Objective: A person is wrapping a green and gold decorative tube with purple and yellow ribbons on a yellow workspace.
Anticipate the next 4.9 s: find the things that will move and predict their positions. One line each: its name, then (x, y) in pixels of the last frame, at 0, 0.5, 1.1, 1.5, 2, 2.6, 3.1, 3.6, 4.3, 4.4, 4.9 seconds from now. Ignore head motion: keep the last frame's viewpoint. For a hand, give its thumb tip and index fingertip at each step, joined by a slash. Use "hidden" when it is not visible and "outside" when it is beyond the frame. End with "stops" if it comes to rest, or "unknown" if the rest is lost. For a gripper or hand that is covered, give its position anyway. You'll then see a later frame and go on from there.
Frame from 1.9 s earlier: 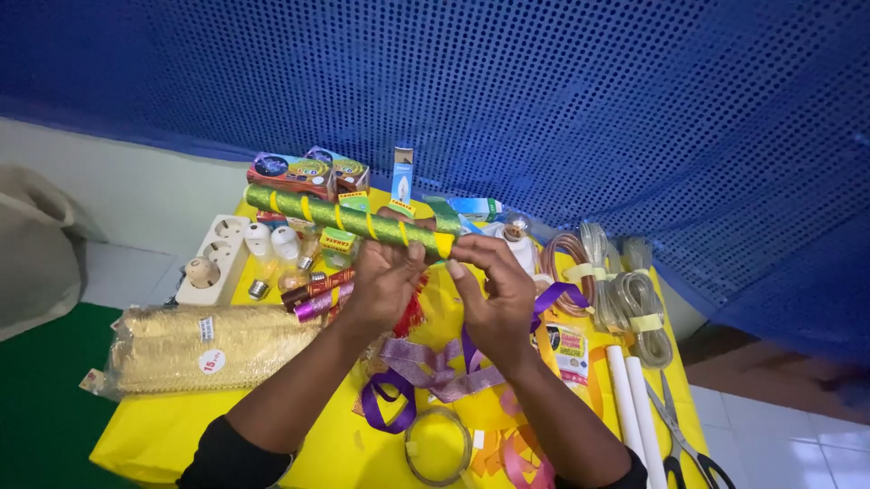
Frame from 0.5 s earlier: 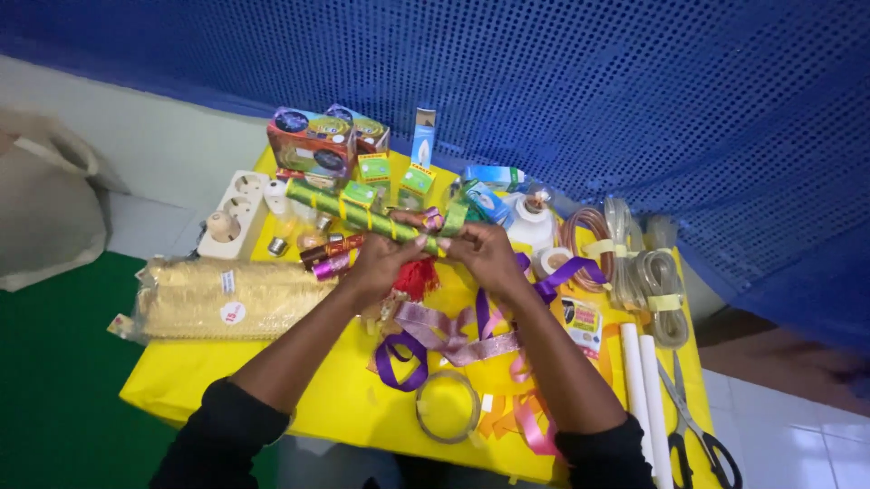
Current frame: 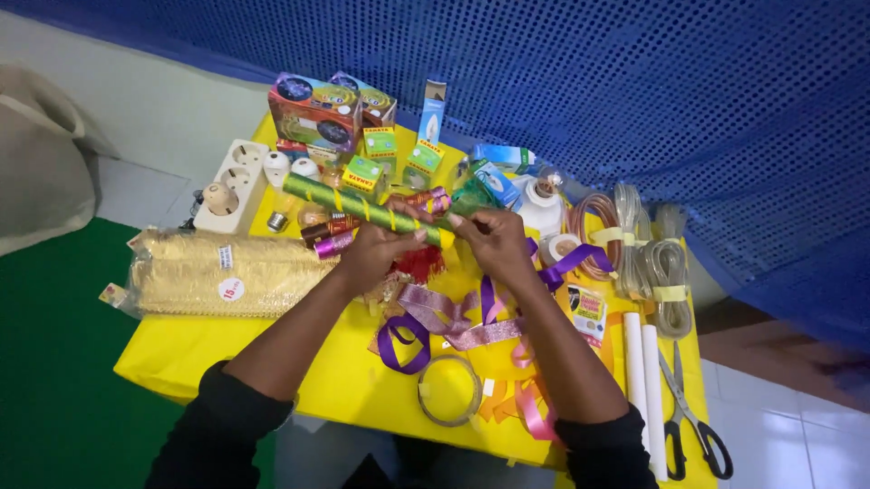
green tube with yellow spiral stripes: (368, 212) (360, 212) (352, 208) (361, 214) (374, 214) (362, 218) (369, 214) (379, 235) (362, 222) (371, 218) (368, 210)
left hand: (426, 233)/(415, 215) (431, 215)/(426, 238) (408, 230)/(402, 221) (409, 228)/(403, 213) (413, 230)/(415, 207) (418, 235)/(413, 222) (425, 228)/(424, 219) (444, 259)/(439, 240) (424, 245)/(409, 241) (431, 238)/(415, 233) (422, 237)/(403, 231)
right hand: (453, 220)/(465, 242) (449, 230)/(433, 223) (446, 224)/(431, 218) (452, 221)/(439, 216) (460, 225)/(452, 222) (457, 233)/(452, 236) (468, 231)/(457, 229) (488, 218)/(481, 211) (461, 237)/(450, 235) (459, 238)/(449, 237) (453, 241)/(443, 237)

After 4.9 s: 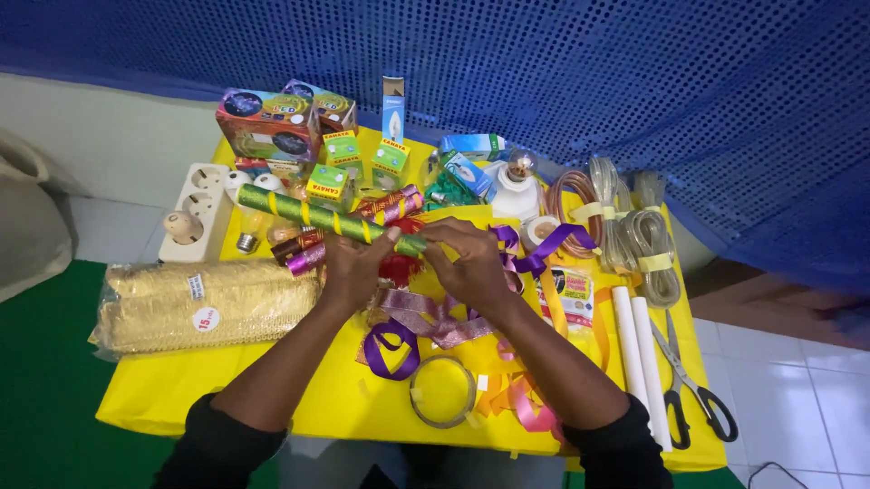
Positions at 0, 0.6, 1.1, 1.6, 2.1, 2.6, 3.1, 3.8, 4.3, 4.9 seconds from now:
green tube with yellow spiral stripes: (333, 221) (341, 210) (336, 204) (340, 213) (336, 215) (335, 219) (334, 225) (330, 233) (309, 231) (336, 231)
left hand: (393, 241)/(374, 238) (404, 233)/(398, 216) (401, 239)/(387, 219) (403, 237)/(397, 226) (407, 234)/(400, 224) (399, 244)/(393, 241) (397, 238)/(391, 252) (395, 242)/(382, 233) (375, 222)/(356, 208) (381, 230)/(381, 242)
right hand: (424, 242)/(413, 239) (429, 237)/(419, 221) (429, 231)/(418, 223) (446, 220)/(435, 220) (442, 219)/(437, 205) (411, 244)/(415, 224) (406, 249)/(411, 227) (415, 245)/(422, 209) (413, 251)/(413, 238) (421, 244)/(420, 241)

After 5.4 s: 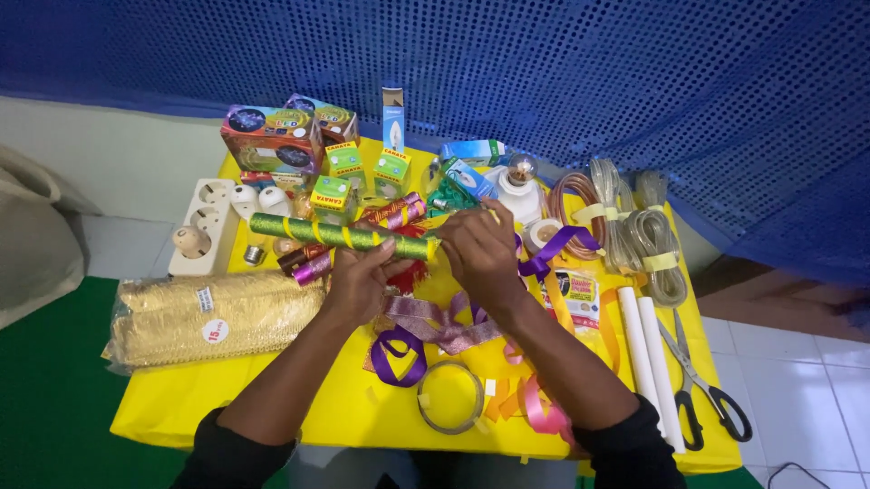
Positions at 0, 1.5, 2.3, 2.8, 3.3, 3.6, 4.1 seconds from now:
green tube with yellow spiral stripes: (344, 236) (342, 238) (346, 209) (337, 213) (329, 214) (311, 202) (323, 203)
left hand: (394, 247)/(386, 244) (402, 252)/(388, 245) (401, 246)/(392, 222) (408, 254)/(404, 226) (406, 256)/(395, 235) (382, 245)/(376, 225) (392, 251)/(392, 233)
right hand: (439, 233)/(437, 234) (430, 244)/(432, 257) (432, 244)/(431, 245) (420, 251)/(416, 250) (420, 253)/(412, 244) (443, 222)/(434, 208) (437, 209)/(430, 203)

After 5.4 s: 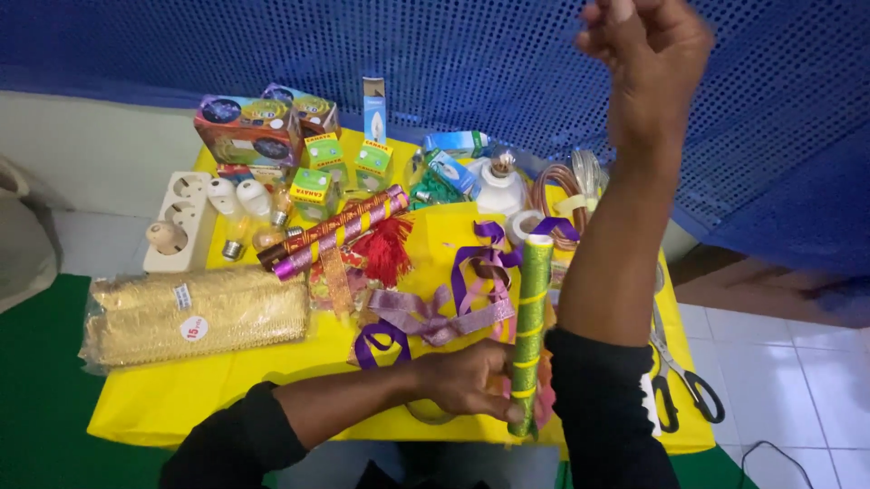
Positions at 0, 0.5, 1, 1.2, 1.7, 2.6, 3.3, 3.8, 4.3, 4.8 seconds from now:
green tube with yellow spiral stripes: (530, 334) (573, 379) (579, 355) (567, 311) (369, 185) (340, 211) (346, 203) (345, 191) (346, 188) (454, 189)
left hand: (523, 416)/(549, 388) (535, 439)/(553, 419) (524, 400)/(527, 379) (521, 366)/(528, 339) (415, 217)/(418, 206) (406, 232)/(408, 216) (415, 240)/(412, 230) (407, 233)/(399, 221) (408, 233)/(394, 206) (436, 257)/(432, 227)
right hand: outside (608, 65)/(593, 72) (554, 121)/(543, 124) (544, 136)/(540, 130) (484, 187)/(480, 174) (439, 218)/(430, 218) (431, 232)/(423, 230) (423, 236)/(419, 218) (420, 246)/(413, 225) (429, 214)/(440, 193)

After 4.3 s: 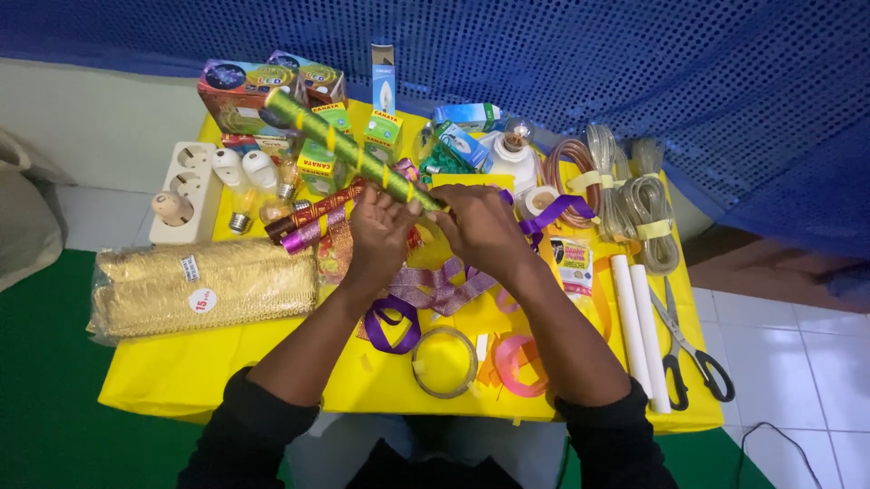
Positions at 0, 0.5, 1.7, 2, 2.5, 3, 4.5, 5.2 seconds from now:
green tube with yellow spiral stripes: (356, 156) (468, 158) (491, 191) (482, 186) (497, 204) (497, 209) (337, 181) (342, 182)
left hand: (419, 204)/(404, 176) (447, 229)/(444, 199) (463, 254)/(466, 259) (460, 251)/(463, 252) (465, 263)/(459, 266) (462, 264)/(471, 283) (401, 193)/(405, 187) (411, 204)/(404, 193)
right hand: (431, 217)/(424, 196) (442, 183)/(454, 161) (470, 176)/(474, 185) (469, 174)/(468, 177) (524, 154)/(503, 175) (516, 161)/(502, 186) (423, 221)/(423, 201) (426, 211)/(425, 186)

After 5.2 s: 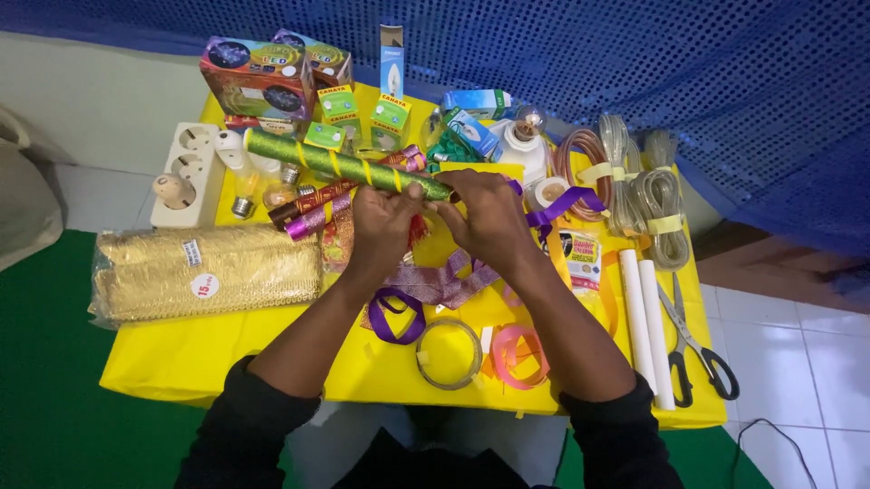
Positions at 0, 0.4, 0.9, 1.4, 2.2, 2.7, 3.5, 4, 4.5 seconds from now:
green tube with yellow spiral stripes: (348, 167) (346, 161) (351, 148) (433, 140) (468, 152) (357, 109) (374, 117) (379, 125) (379, 126)
left hand: (418, 192)/(411, 181) (419, 188)/(406, 173) (416, 187)/(392, 151) (449, 219)/(439, 181) (452, 232)/(458, 197) (377, 167)/(377, 151) (387, 177)/(387, 161) (394, 178)/(394, 162) (402, 178)/(400, 163)
right hand: (434, 200)/(434, 173) (434, 200)/(433, 175) (436, 196)/(435, 176) (445, 186)/(450, 164) (456, 170)/(463, 174) (479, 188)/(469, 168) (466, 197)/(459, 187) (479, 190)/(464, 175) (468, 198)/(462, 189)

